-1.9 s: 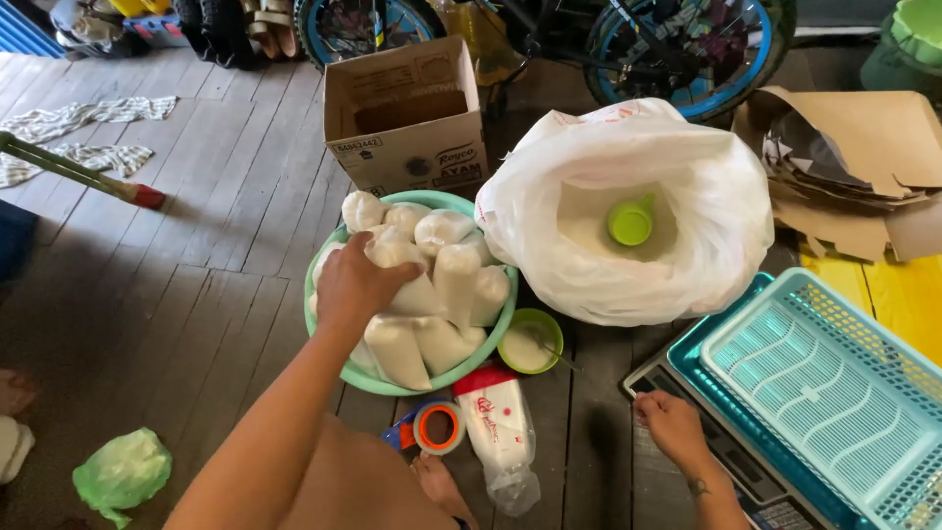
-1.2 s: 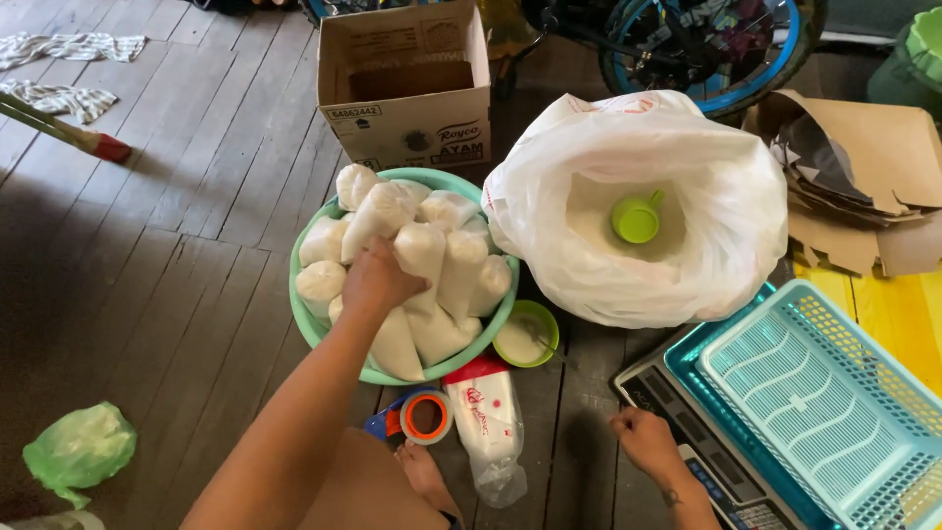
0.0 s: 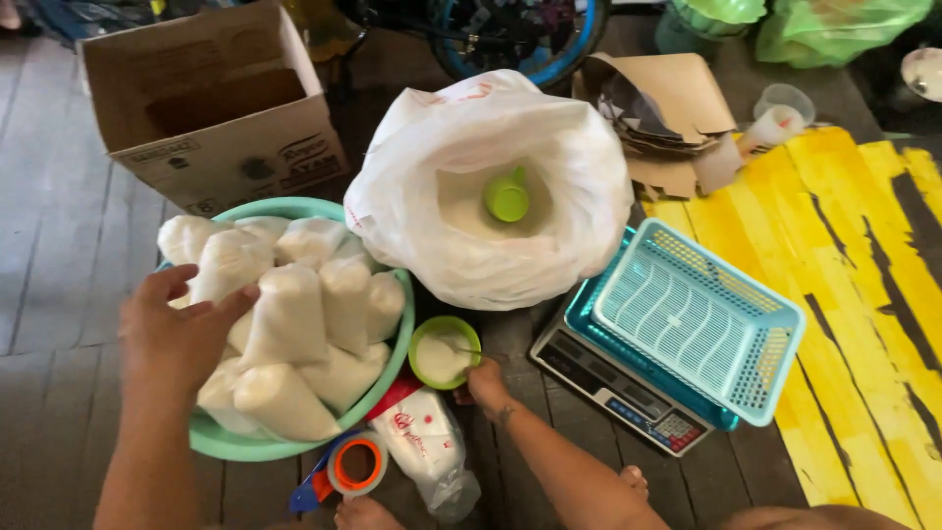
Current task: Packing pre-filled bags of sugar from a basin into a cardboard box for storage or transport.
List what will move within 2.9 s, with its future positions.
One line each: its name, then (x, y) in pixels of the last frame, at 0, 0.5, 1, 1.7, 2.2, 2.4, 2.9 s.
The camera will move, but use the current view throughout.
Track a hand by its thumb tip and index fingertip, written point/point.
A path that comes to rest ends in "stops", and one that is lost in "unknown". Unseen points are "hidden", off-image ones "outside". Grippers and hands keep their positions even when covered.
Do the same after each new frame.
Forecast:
green bowl with metal spoon: (445, 352) (546, 364) (688, 297) stops
left hand: (253, 288)/(195, 273) (304, 289)/(254, 271) (303, 293)/(254, 275) (309, 291)/(259, 273) (316, 280)/(265, 264) (307, 286)/(259, 271) (307, 285)/(253, 271)
right hand: (469, 374)/(458, 366) (575, 382)/(563, 381) (703, 326)/(695, 321) (744, 322)/(739, 331) (573, 383)/(569, 382) (590, 379)/(579, 380) (596, 377)/(582, 377)

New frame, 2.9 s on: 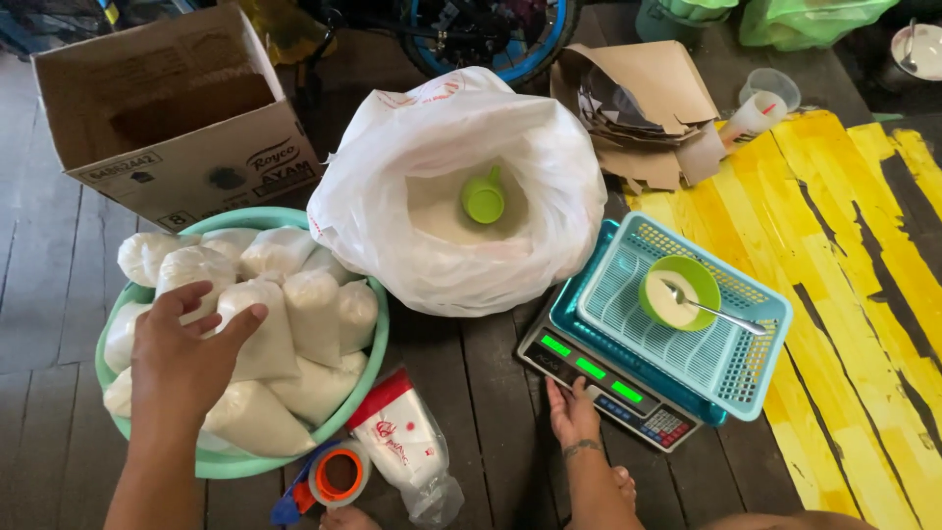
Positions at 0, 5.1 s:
Royco cardboard box: (177, 115) (548, 430)
digital scale with blue basket: (655, 333) (667, 288)
left hand: (261, 304)/(208, 290) (361, 521)/(353, 510)
right hand: (584, 376)/(571, 375) (660, 461)/(644, 434)

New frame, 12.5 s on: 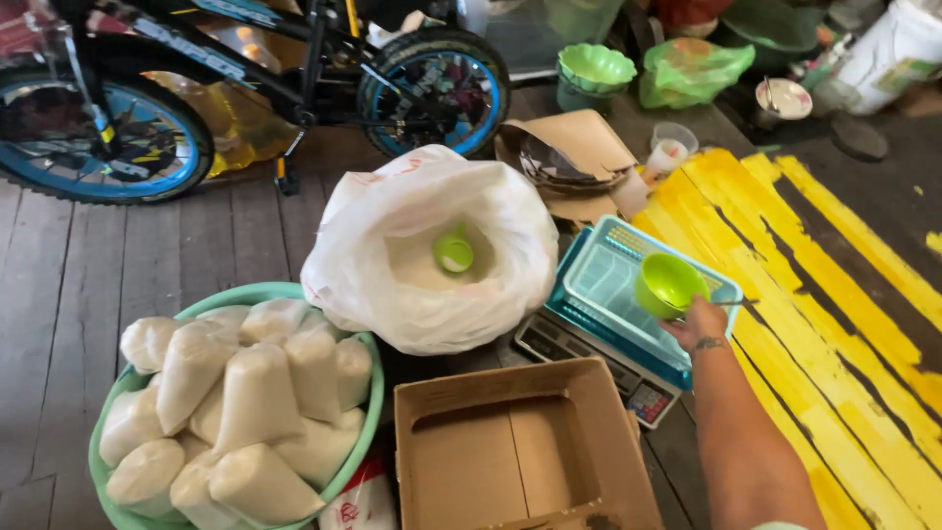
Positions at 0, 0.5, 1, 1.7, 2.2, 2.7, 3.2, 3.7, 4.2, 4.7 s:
green bowl with metal spoon: (671, 286) (667, 302) (671, 310) stops
Royco cardboard box: (523, 453) (523, 453) (527, 463) (523, 485) stops
filled sugar bag: (258, 397) (258, 397) (258, 397) (257, 388) (251, 380) (497, 412) (488, 451) (431, 475) (431, 467) (431, 467)
filled sugar bag: (313, 372) (313, 372) (313, 372) (313, 372) (313, 372) (315, 344) (333, 368) (378, 416) (463, 382) (488, 449)
right hand: (698, 292)/(696, 303) (688, 309)/(697, 320) (563, 426)/(541, 411) outside/(581, 502) (564, 528)/(540, 453) (494, 433)/(493, 404) (474, 483)/(471, 436) (411, 473)/(435, 463) (462, 456)/(455, 360) (478, 458)/(488, 427)

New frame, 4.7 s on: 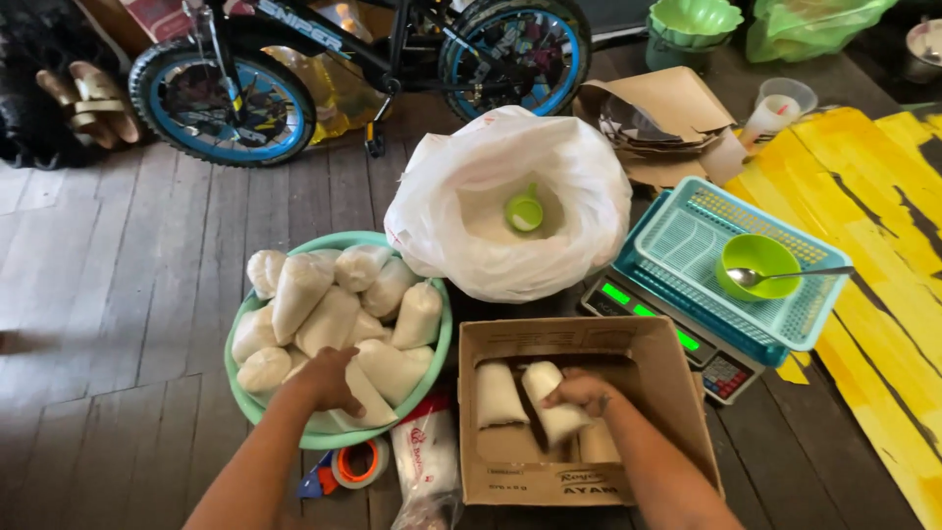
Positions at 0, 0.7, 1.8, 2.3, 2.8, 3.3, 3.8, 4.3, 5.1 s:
filled sugar bag: (361, 393) (481, 358) (578, 405) (588, 395) (584, 382) (581, 371) (568, 366) (565, 357) (576, 364)
filled sugar bag: (303, 402) (303, 402) (332, 422) (335, 407) (502, 359) (634, 439) (630, 404) (632, 410) (607, 363)
left hand: (364, 422)/(356, 354) (469, 381)/(473, 311) (354, 410)/(317, 370) (339, 425)/(317, 375) (509, 367)/(473, 309) (599, 401)/(600, 384) (598, 389)/(603, 388) (596, 394)/(595, 395) (561, 411)/(584, 394)
right hand: (542, 405)/(554, 381) (525, 404)/(503, 302) (566, 370)/(592, 376) (578, 362)/(603, 353) (498, 429)/(490, 312) (615, 400)/(630, 406) (626, 399)/(631, 402) (619, 397)/(621, 404) (610, 394)/(614, 375)

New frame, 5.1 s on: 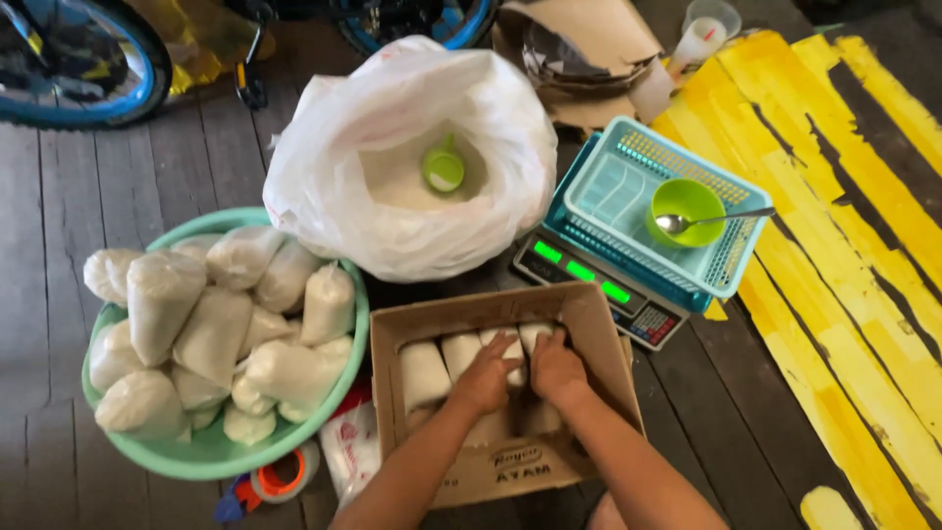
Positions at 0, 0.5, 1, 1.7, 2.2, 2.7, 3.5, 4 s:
Royco cardboard box: (506, 397) (506, 399) (502, 390) (500, 370) (509, 405) (510, 404) (509, 399) (495, 405)
filled sugar bag: (503, 353) (510, 376) stops
filled sugar bag: (537, 344) (548, 370) stops
left hand: (496, 386)/(518, 365) (486, 334)/(470, 344) (485, 251)/(458, 225) (395, 262)/(324, 235) (388, 370)/(402, 346) (385, 369)/(380, 346) (512, 455)/(470, 423) outside/(495, 521)
right hand: (544, 362)/(547, 342) (601, 407)/(606, 400) (585, 403)/(590, 392) (558, 370)/(559, 358) (563, 378)/(566, 370) (584, 379)/(592, 389) (554, 397)/(543, 396) (526, 352)/(516, 356)

